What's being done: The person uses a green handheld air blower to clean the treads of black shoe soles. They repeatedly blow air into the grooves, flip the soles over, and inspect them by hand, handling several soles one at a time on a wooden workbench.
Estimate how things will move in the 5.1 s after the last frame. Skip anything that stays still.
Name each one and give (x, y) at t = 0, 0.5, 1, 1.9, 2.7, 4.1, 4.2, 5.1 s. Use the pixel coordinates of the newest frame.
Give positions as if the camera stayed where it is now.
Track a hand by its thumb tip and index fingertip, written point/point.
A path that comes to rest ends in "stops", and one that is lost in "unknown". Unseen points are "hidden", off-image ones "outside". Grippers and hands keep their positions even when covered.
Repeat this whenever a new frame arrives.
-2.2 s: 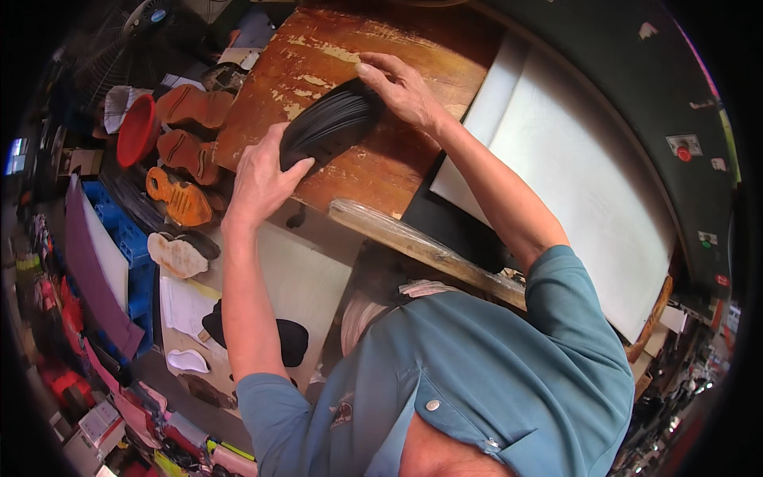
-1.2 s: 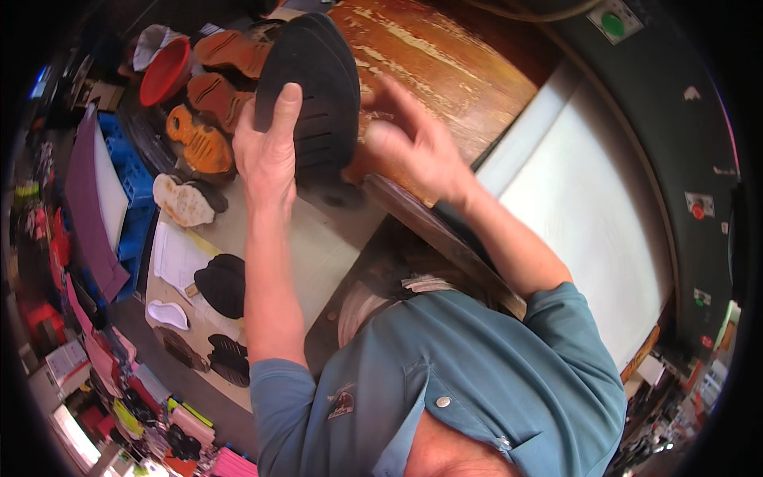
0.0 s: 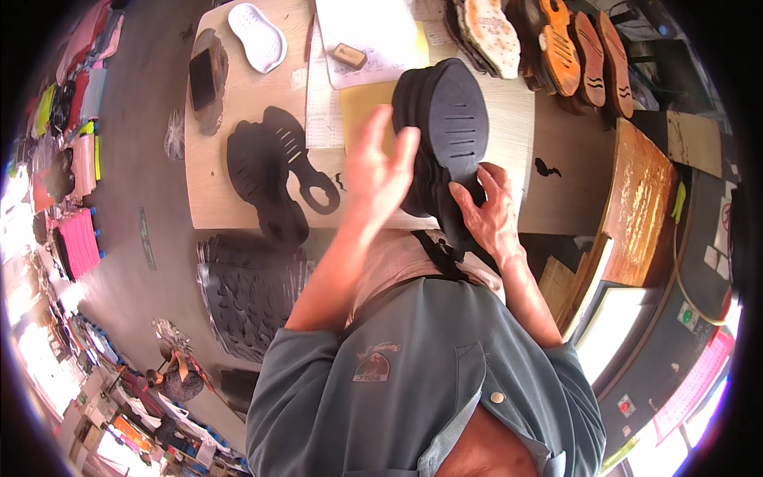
stack of black shoe soles: (453, 145) (531, 138) stops
stack of black shoe soles: (262, 179) (268, 179) (273, 172) (266, 184) (446, 146) (666, 279) (669, 281) (641, 239)
left hand: (398, 133)/(375, 114) (258, 181)/(257, 192) (272, 171)/(271, 176) (247, 194)/(254, 182) (368, 161)/(405, 134) (637, 306)/(667, 258) (643, 308)/(674, 262) (627, 223)/(622, 214)
right hand: (455, 185)/(476, 168) (303, 173)/(314, 158) (304, 161)/(322, 152) (306, 171)/(308, 161) (474, 212)/(478, 185) (655, 296)/(649, 270) (661, 297)/(656, 268) (639, 259)/(626, 244)

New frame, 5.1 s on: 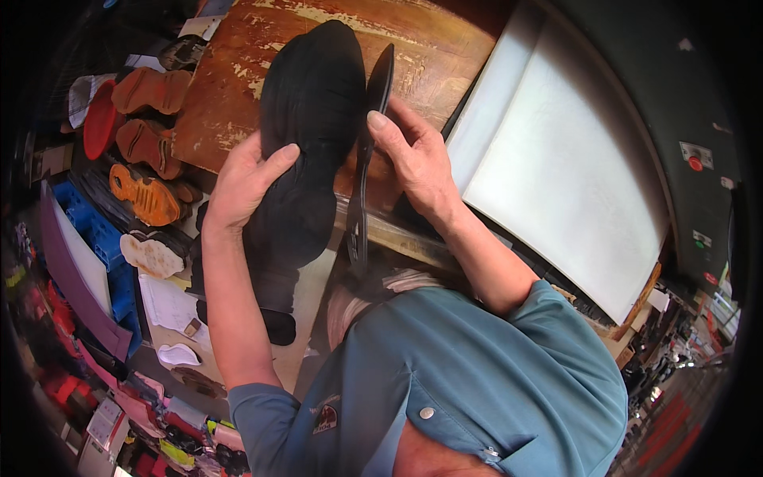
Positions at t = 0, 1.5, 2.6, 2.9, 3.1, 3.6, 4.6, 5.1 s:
stack of black shoe soles: (308, 137) (361, 135) (388, 154) (379, 167) (372, 175) (384, 189) (328, 193) (302, 201)
left hand: (296, 148)/(301, 130) (317, 158)/(316, 138) (346, 212)/(333, 173) (314, 218)/(308, 173) (294, 247)/(286, 190) (324, 250)/(311, 205) (265, 256)/(278, 218) (239, 271)/(245, 226)
right hand: (368, 117)/(373, 98) (396, 141)/(395, 107) (448, 171)/(434, 137) (475, 172)/(455, 144) (499, 172)/(469, 151) (474, 193)/(444, 163) (484, 187)/(440, 148) (503, 188)/(443, 161)

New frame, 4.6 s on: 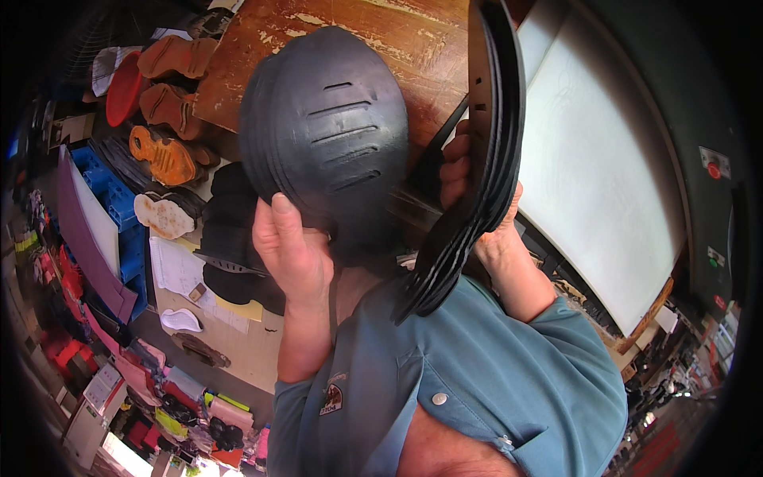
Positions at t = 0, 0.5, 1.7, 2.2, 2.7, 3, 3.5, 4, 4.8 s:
stack of black shoe soles: (340, 149) (312, 152) (281, 156) (369, 132) (371, 121) (331, 114) (281, 128) (251, 123) (248, 125)
green handheld air blower: hidden hidden hidden hidden hidden hidden hidden (467, 141) (495, 173)
left hand: (270, 205)/(288, 169) (242, 216)/(255, 174) (198, 234)/(199, 188) (352, 185)/(316, 140) (333, 152)/(340, 116) (315, 161)/(301, 114) (269, 158)/(247, 129) (232, 133)/(216, 115) (221, 136)/(207, 115)
right hand: (499, 159)/(457, 121) (518, 161)/(458, 130) (470, 139)/(456, 119) (403, 141)/(398, 118) (420, 93)/(397, 90) outside outside (486, 174)/(491, 143) (520, 199)/(529, 185)

